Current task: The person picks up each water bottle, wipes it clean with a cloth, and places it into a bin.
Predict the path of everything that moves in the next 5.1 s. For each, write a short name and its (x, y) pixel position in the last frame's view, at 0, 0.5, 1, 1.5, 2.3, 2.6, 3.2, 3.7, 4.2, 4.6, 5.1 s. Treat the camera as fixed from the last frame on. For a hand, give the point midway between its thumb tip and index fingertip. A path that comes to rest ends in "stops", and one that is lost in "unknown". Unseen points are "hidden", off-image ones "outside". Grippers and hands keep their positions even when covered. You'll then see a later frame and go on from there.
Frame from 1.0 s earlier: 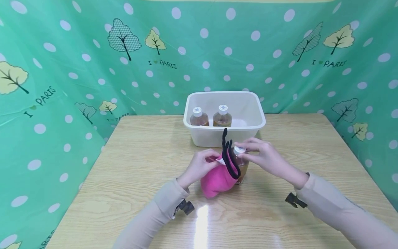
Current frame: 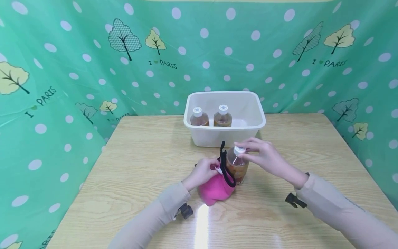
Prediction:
left hand: (217, 171) (218, 169) (219, 163) (220, 163) (218, 170) (218, 171) (219, 167) (220, 163) (220, 165) (219, 170) (219, 171)

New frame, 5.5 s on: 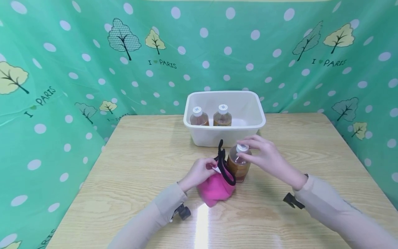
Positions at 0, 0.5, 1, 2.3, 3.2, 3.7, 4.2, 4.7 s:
pink cloth with black trim: (217, 185) (215, 184) (214, 184) (215, 176) (220, 174) (220, 180) (218, 186) (218, 187)
left hand: (215, 170) (211, 171) (210, 171) (210, 162) (219, 159) (219, 162) (218, 169) (217, 170)

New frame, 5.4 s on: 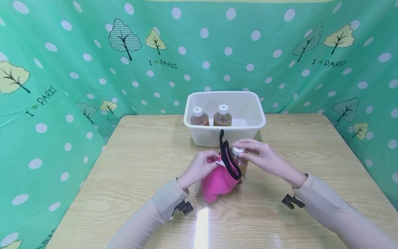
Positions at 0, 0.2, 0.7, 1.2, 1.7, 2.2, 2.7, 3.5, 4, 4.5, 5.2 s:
pink cloth with black trim: (221, 178) (221, 179) (221, 181) (218, 187) (220, 184) (222, 179) (221, 181) (217, 189) stops
left hand: (218, 162) (218, 163) (218, 165) (218, 170) (218, 167) (218, 163) (219, 164) (216, 171) (213, 171) stops

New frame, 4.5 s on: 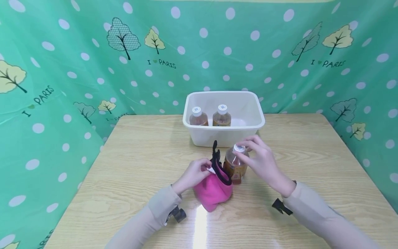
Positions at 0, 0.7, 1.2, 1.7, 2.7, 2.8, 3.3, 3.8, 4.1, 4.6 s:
pink cloth with black trim: (214, 187) (214, 188) (213, 188) (214, 184) (222, 177) (222, 179) (221, 181) (218, 189) (219, 187) (222, 179)
left hand: (210, 171) (210, 170) (209, 170) (210, 168) (219, 160) (219, 161) (219, 162) (218, 170) (218, 168) (218, 161)

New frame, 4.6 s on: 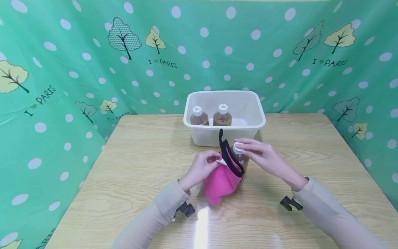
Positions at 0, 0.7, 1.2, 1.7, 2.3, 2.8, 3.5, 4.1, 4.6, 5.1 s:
pink cloth with black trim: (223, 179) (222, 181) (219, 189) (219, 189) (222, 181) (223, 181) (220, 188) (218, 187) (217, 187) (217, 184)
left hand: (219, 161) (220, 161) (220, 169) (222, 172) (219, 164) (220, 164) (219, 171) (216, 171) (214, 171) (213, 169)

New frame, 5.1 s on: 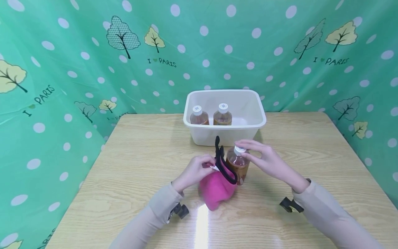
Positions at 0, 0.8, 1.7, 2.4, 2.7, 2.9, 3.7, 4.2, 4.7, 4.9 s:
left hand: (213, 169) (219, 164) (220, 168) (221, 163) (222, 165) (221, 168) (220, 167) (221, 164) (220, 167) (219, 170)

